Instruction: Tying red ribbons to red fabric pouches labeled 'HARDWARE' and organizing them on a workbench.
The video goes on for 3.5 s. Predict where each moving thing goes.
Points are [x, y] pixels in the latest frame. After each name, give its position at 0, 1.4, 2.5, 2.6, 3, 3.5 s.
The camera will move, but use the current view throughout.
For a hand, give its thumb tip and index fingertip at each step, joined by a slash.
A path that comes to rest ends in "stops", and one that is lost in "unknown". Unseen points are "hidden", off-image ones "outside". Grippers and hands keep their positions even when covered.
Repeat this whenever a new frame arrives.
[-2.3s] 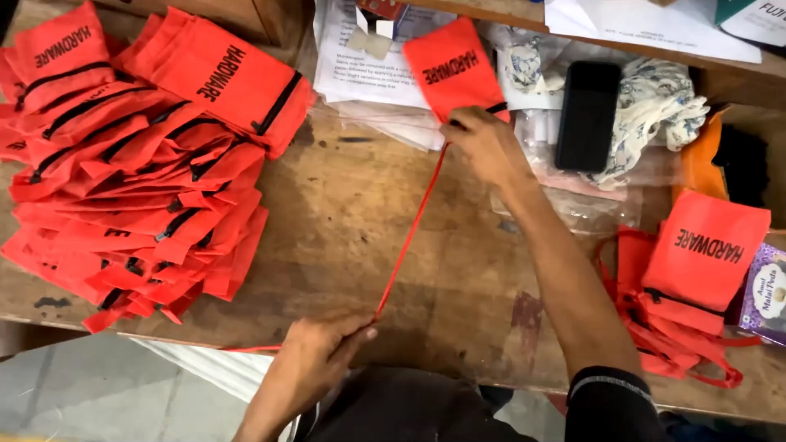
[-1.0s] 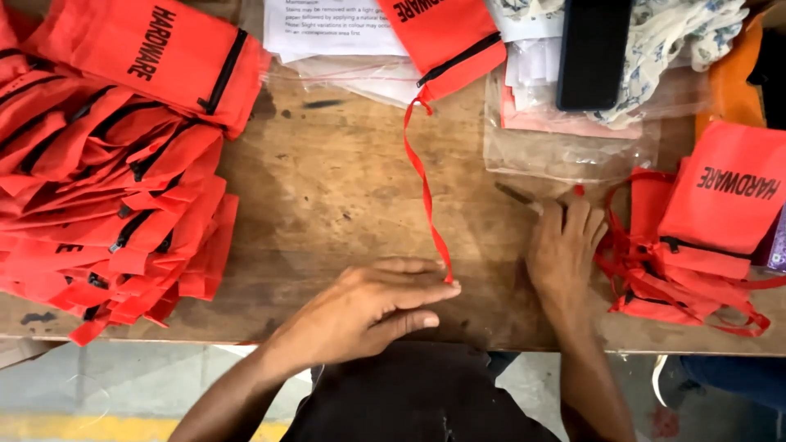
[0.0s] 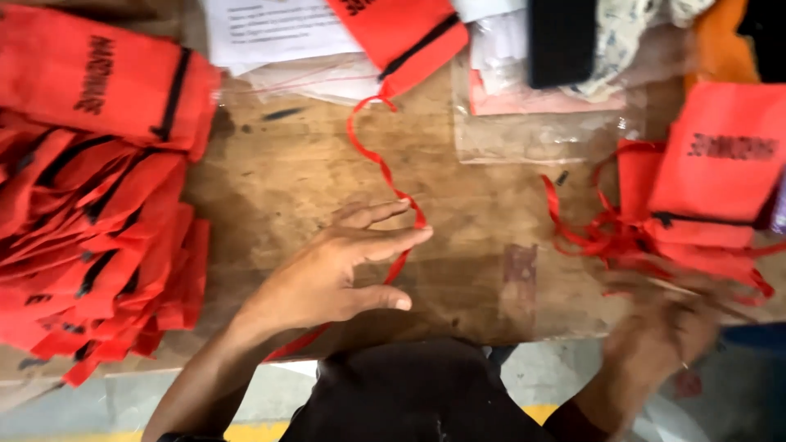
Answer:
long red ribbon: [411, 215] [432, 198] [420, 260] [423, 264] [433, 267] [424, 268]
small blade with taped handle: [675, 290] hidden [451, 246] [452, 245] [447, 251] [438, 261]
left hand: [406, 312]/[431, 235] [415, 301]/[444, 229] [417, 285]/[422, 265] [417, 282]/[421, 269] [430, 280]/[427, 275] [417, 276]/[411, 268]
right hand: [656, 284]/[659, 286] outside [461, 269]/[454, 263] stops

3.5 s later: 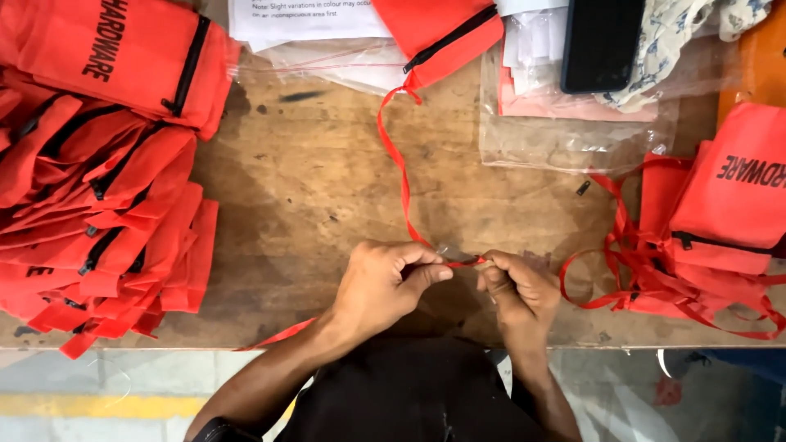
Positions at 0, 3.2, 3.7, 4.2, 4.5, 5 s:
red HARDWARE pouch: [437, 29] outside [726, 160] [691, 194] stops
long red ribbon: [452, 263] hidden [354, 230] [347, 229] [358, 222] [350, 226]
small blade with taped handle: [459, 255] [485, 190] [485, 190] [485, 190] [482, 195] [565, 182]
right hand: [488, 265]/[486, 256] [764, 177]/outside [677, 157]/[769, 118] [525, 219]/[514, 185] [502, 215]/[510, 188] [545, 196]/[560, 168]

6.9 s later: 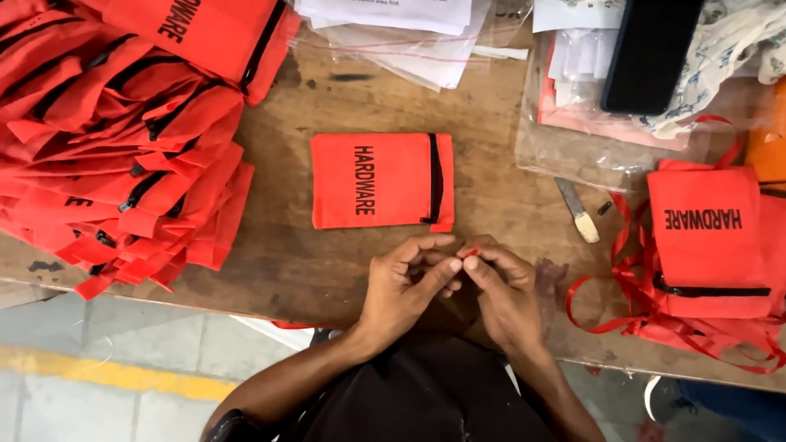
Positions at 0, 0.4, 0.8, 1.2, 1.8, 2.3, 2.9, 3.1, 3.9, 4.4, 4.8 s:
red HARDWARE pouch: [382, 180] [388, 177] [440, 174] [457, 163] stops
long red ribbon: [469, 254] [460, 280] [469, 247] [476, 244] [470, 260] [467, 260] [463, 321] [460, 320] [455, 315] [457, 306] [454, 296]
left hand: [452, 263]/[453, 239] [439, 234]/[449, 219] [441, 269]/[468, 252] [459, 252]/[461, 239] [464, 252]/[438, 230] [468, 247]/[441, 225] [473, 244]/[449, 231] [471, 243]/[450, 229] [473, 244]/[457, 227] [471, 244]/[460, 233] [472, 247]/[463, 238]
right hand: [476, 260]/[470, 255] [519, 232]/[515, 233] [481, 227]/[474, 223] [498, 225]/[490, 214] [502, 229]/[492, 222] [507, 228]/[497, 223] [500, 275]/[494, 283] [502, 269]/[498, 280] [500, 262]/[495, 275] [494, 256]/[487, 266] [501, 252]/[498, 249]

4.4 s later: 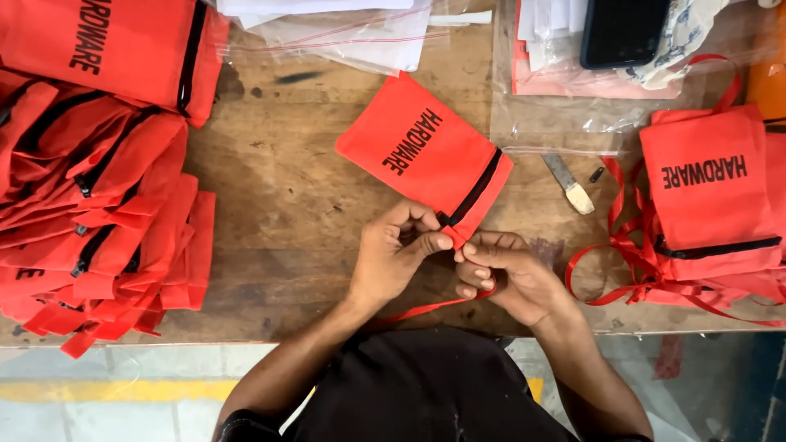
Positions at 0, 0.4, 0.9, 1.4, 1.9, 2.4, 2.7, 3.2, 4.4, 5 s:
left hand: [446, 237]/[434, 227] [447, 240]/[437, 232] [440, 252]/[432, 232] [440, 252]/[439, 228] [437, 250]/[440, 228] [437, 253]/[440, 227] [438, 252]/[442, 227] [436, 251]/[436, 223] [425, 246]/[440, 229] [431, 235]/[432, 225]
right hand: [471, 247]/[465, 258] [477, 241]/[475, 237] [464, 248]/[476, 244] [462, 248]/[473, 246] [465, 244]/[473, 240] [466, 252]/[472, 244] [463, 249]/[472, 242] [459, 244]/[464, 233] stops

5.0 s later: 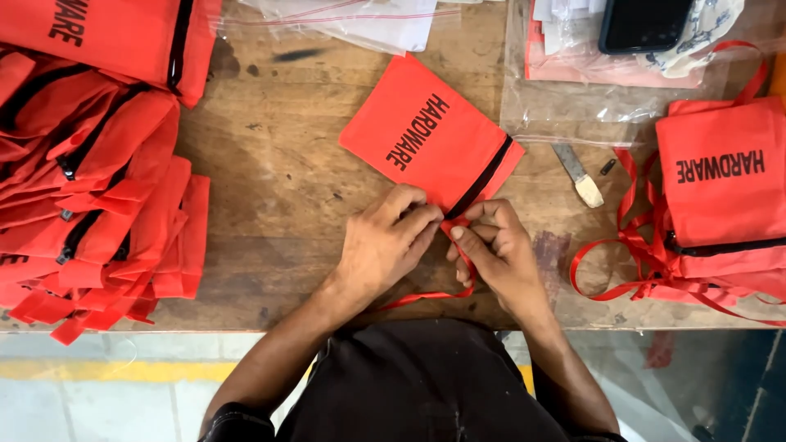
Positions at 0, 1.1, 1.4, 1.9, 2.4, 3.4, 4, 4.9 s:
red HARDWARE pouch: [430, 138] [429, 137] [429, 138] [428, 138] [425, 134] [425, 134] [390, 133] [282, 200]
long red ribbon: [437, 295] [427, 292] [426, 292] [425, 291] [423, 293] [400, 284] [273, 344] [163, 419]
left hand: [434, 224]/[436, 213] [430, 226]/[440, 212] [430, 222]/[438, 205] [427, 229]/[438, 213] [427, 226]/[434, 209] [423, 222]/[423, 206] [418, 250]/[414, 233] [339, 254]/[355, 212]
right hand: [457, 232]/[468, 218] [447, 237]/[454, 224] [446, 236]/[453, 225] [446, 238]/[454, 224] [445, 237]/[454, 225] [445, 225]/[447, 203] [431, 197]/[427, 193] [364, 272]/[359, 252]

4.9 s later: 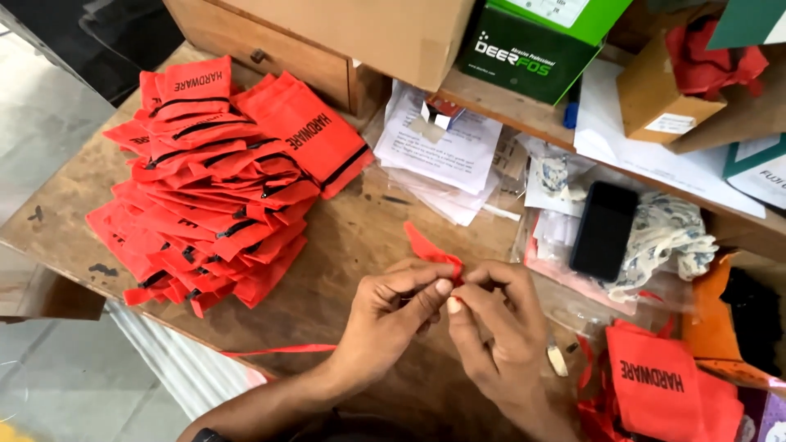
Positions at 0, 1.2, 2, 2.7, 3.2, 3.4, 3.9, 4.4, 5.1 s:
red HARDWARE pouch: [430, 252] [433, 325] [446, 293] [459, 314] [442, 260] [480, 344] [469, 314] [456, 321] [448, 332]
long red ribbon: [295, 349] [299, 329] [270, 352] [282, 344] [291, 346] [295, 345] [305, 336] [297, 338] [294, 341]
left hand: [443, 290]/[456, 275] [436, 291]/[437, 270] [436, 283]/[448, 286] [440, 295]/[443, 297] [452, 308]/[464, 296] [460, 311]/[464, 299] [450, 306]/[457, 288] [449, 296]/[447, 284] [454, 310]/[453, 299]
right hand: [456, 301]/[460, 287] [458, 273]/[448, 264] [458, 290]/[460, 247] [494, 265]/[495, 266] [482, 299]/[466, 284] [473, 293]/[471, 279] [470, 288]/[460, 278] [465, 301]/[466, 277] [468, 306]/[473, 290]

